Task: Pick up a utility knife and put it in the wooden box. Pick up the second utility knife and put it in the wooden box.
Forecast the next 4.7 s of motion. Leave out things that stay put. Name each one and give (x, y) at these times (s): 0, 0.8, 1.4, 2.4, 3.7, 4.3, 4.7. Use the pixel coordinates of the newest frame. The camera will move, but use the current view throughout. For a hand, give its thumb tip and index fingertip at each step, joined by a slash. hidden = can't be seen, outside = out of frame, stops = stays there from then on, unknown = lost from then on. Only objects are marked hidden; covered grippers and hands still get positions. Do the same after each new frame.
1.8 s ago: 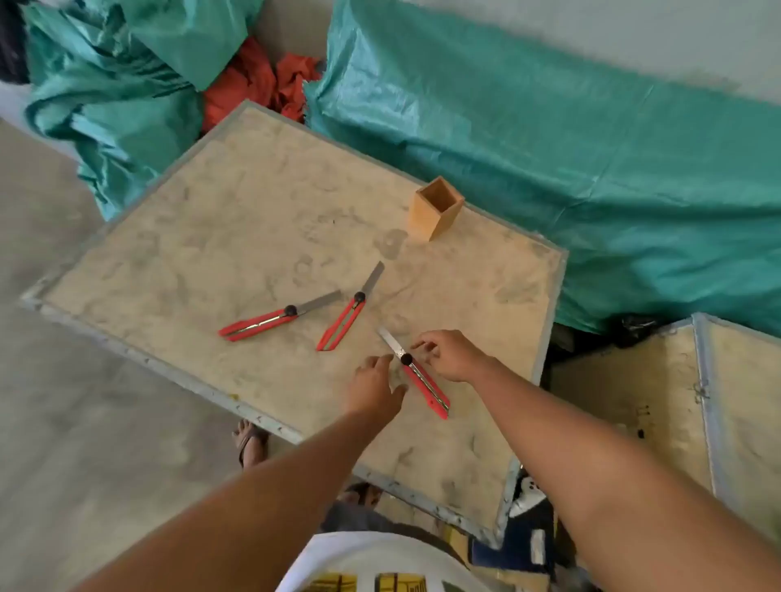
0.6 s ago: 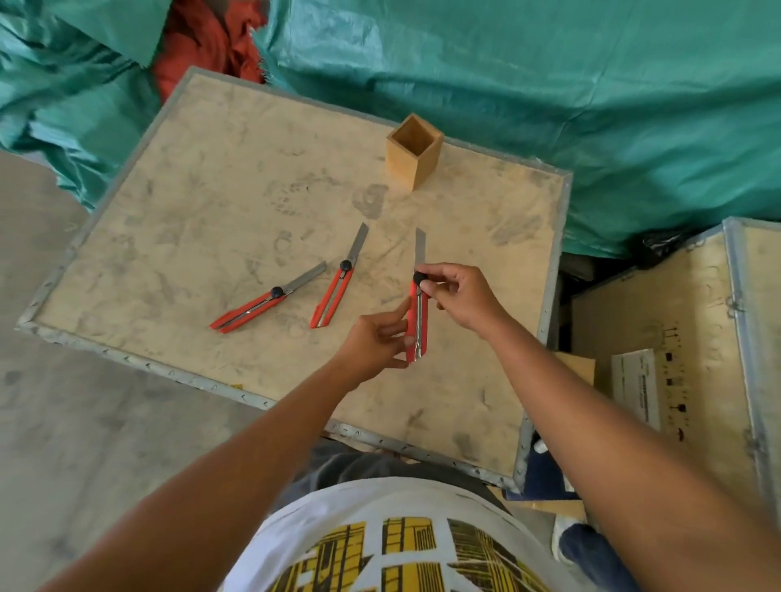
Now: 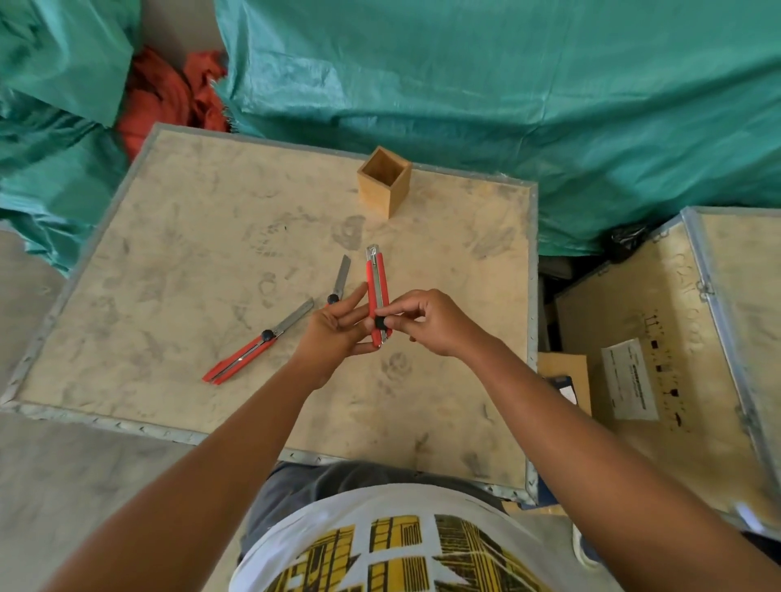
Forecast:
red utility knife: (377, 294) (384, 290) (394, 271) (396, 151) (396, 165) stops
red utility knife: (336, 290) (336, 290) (336, 290) (336, 290) (336, 290) (303, 314) (301, 317)
left hand: (374, 324)/(369, 287) (383, 321)/(377, 286) (385, 301)/(386, 268) (377, 190)/(375, 130) (349, 230)/(328, 191) (308, 340)/(315, 316) (302, 348)/(316, 336)
right hand: (387, 321)/(377, 311) (387, 321)/(388, 306) (396, 265)/(390, 249) (400, 153)/(395, 136) (368, 208)/(368, 193) (329, 310)/(334, 291) (330, 310)/(330, 297)

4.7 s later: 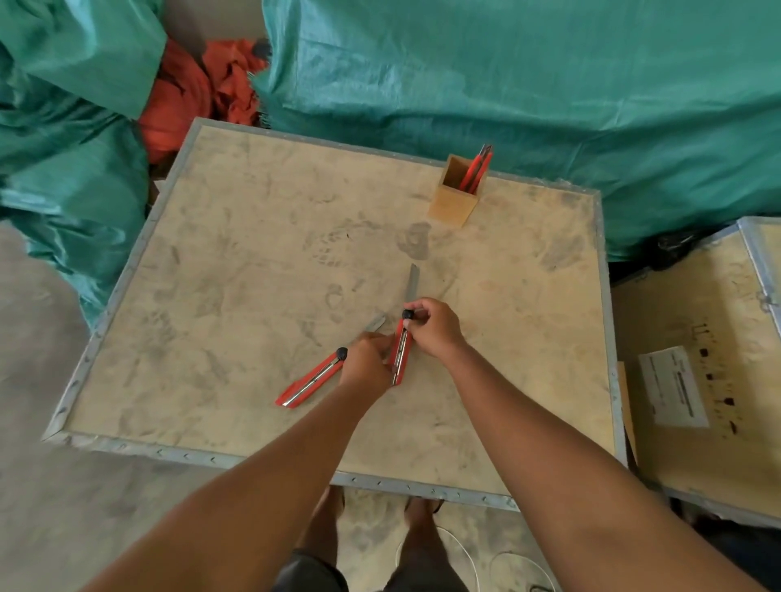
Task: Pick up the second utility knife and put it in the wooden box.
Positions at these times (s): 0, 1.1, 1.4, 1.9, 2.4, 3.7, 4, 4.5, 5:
red utility knife: (403, 338) (450, 291) (449, 275) (443, 258) (449, 252) (484, 165) (486, 139) (462, 157) (461, 150)
left hand: (384, 367)/(395, 353) (430, 318)/(443, 278) (428, 303)/(440, 262) (428, 295)/(433, 253) (438, 291)/(446, 246) (462, 191)/(479, 160) (457, 173)/(448, 127) (454, 192)/(451, 152) (458, 182)/(445, 147)
right hand: (406, 324)/(404, 311) (456, 264)/(448, 245) (451, 274)/(440, 256) (448, 292)/(442, 275) (445, 289)/(447, 268) (491, 170)/(487, 141) (492, 145)/(489, 122) (476, 165)/(472, 147) (480, 168)/(479, 148)

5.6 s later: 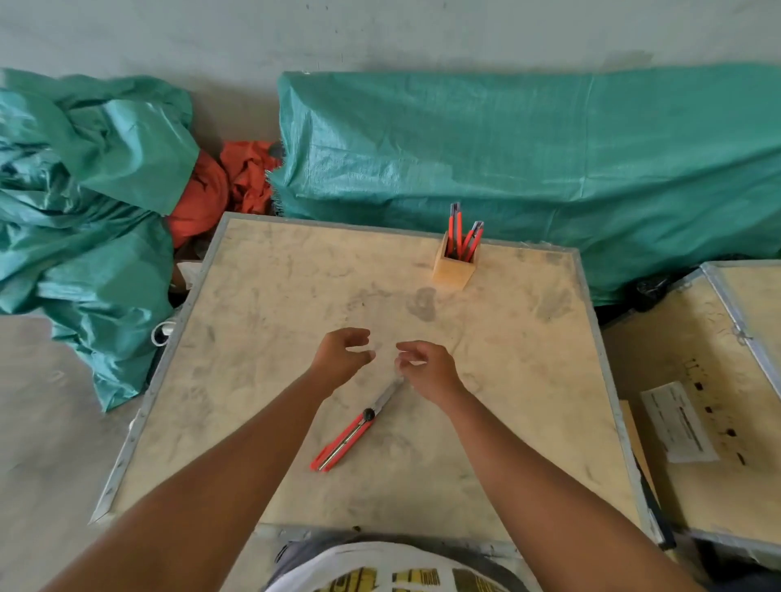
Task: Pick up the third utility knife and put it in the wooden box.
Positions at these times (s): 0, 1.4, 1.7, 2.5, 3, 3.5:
red utility knife: (351, 433) (402, 371) (437, 325) (481, 295) (480, 278) (488, 236)
left hand: (375, 354)/(367, 335) (391, 395)/(398, 363) (432, 357)/(435, 330) (485, 337)/(482, 302) (477, 317)/(477, 284) (479, 268)/(482, 239)
right hand: (399, 361)/(397, 350) (417, 352)/(413, 337) (447, 350)/(438, 333) (493, 331)/(488, 306) (485, 306)/(493, 298) (503, 239)/(498, 220)

